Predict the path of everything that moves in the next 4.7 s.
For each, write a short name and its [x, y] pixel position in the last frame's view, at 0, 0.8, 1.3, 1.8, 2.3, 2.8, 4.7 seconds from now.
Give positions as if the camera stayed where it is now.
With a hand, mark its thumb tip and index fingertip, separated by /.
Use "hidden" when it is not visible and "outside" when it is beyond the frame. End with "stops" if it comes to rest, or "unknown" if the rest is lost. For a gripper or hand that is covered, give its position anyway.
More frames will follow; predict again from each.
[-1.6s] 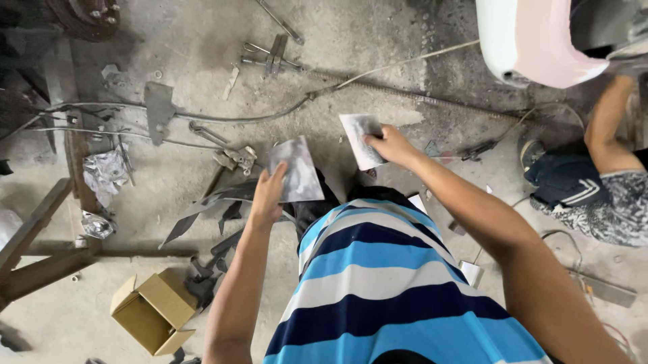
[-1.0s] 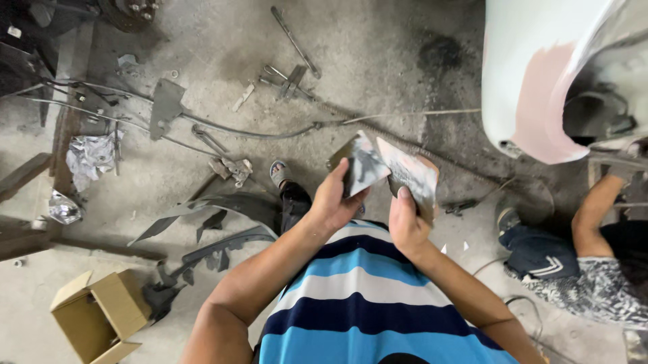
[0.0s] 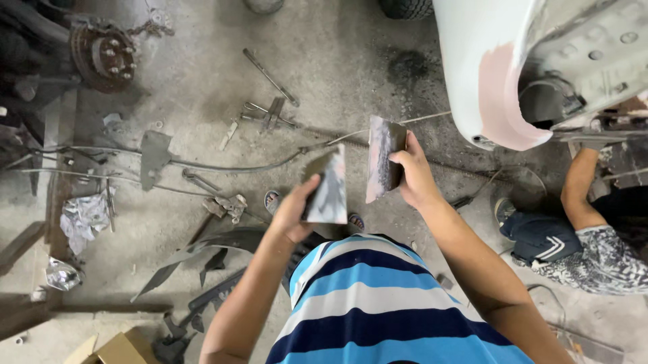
small metal putty spreader: [326, 186] [286, 119] [314, 128] [344, 144] [324, 121] [328, 155] [339, 156]
wide metal putty spreader: [385, 158] [370, 153] [408, 153] [426, 140] [424, 133] [451, 120] [425, 131]
left hand: [315, 176]/[328, 181] [311, 121]/[324, 126] [298, 134]/[310, 136] [323, 141]/[340, 140] [305, 113]/[322, 117] [316, 150]/[328, 159] [342, 145]/[352, 146]
right hand: [393, 160]/[390, 131] [373, 166]/[372, 141] [401, 171]/[396, 149] [436, 154]/[437, 123] [432, 152]/[436, 119] [465, 137]/[475, 98] [412, 159]/[414, 147]

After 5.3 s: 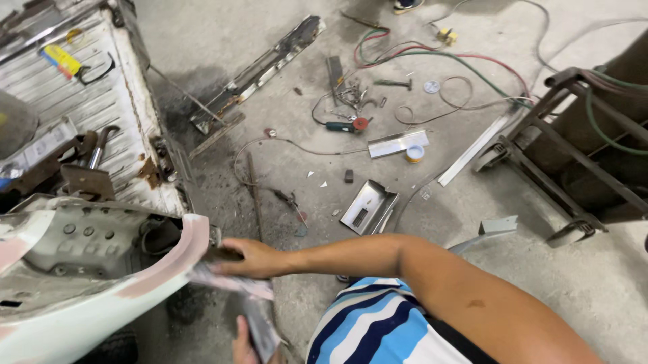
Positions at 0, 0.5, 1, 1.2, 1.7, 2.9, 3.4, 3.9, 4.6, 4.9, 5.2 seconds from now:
small metal putty spreader: [261, 329] [181, 362] outside outside outside outside outside outside outside outside outside
wide metal putty spreader: [228, 275] [265, 363] [225, 355] outside [244, 336] outside outside outside outside outside outside
left hand: [239, 313]/[247, 302] [208, 336]/[218, 323] [216, 345]/[229, 331] [225, 347]/[238, 334] outside/[215, 359] outside outside outside outside outside outside
right hand: [220, 272]/[221, 261] [255, 339]/[251, 340] [229, 353]/[220, 341] outside [275, 337]/[243, 343] outside outside outside outside outside outside

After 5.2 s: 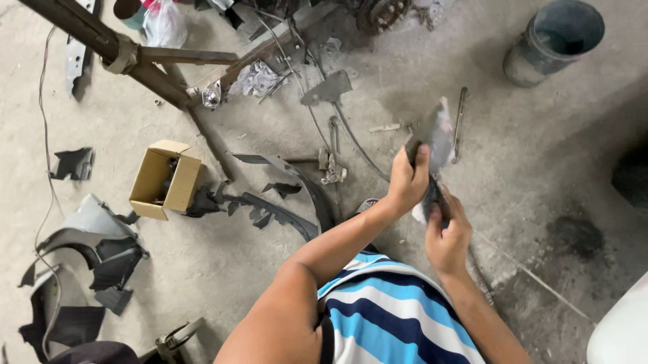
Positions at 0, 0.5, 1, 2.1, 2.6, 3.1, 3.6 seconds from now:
small metal putty spreader: [432, 139] [409, 135] [422, 165] [448, 198] [440, 242] [456, 180] [464, 186]
wide metal putty spreader: [430, 200] [417, 192] [459, 168] [500, 246] [550, 245] [488, 247] [521, 245]
left hand: [426, 151]/[427, 151] [401, 144]/[407, 149] [426, 161]/[418, 169] [447, 180]/[453, 180] [448, 221]/[451, 224] [446, 176]/[451, 181] [450, 175]/[454, 174]
right hand: [438, 205]/[442, 187] [423, 200]/[423, 183] [466, 178]/[471, 157] [500, 281]/[500, 249] [555, 250]/[564, 242] [482, 270]/[492, 245] [501, 273]/[518, 242]

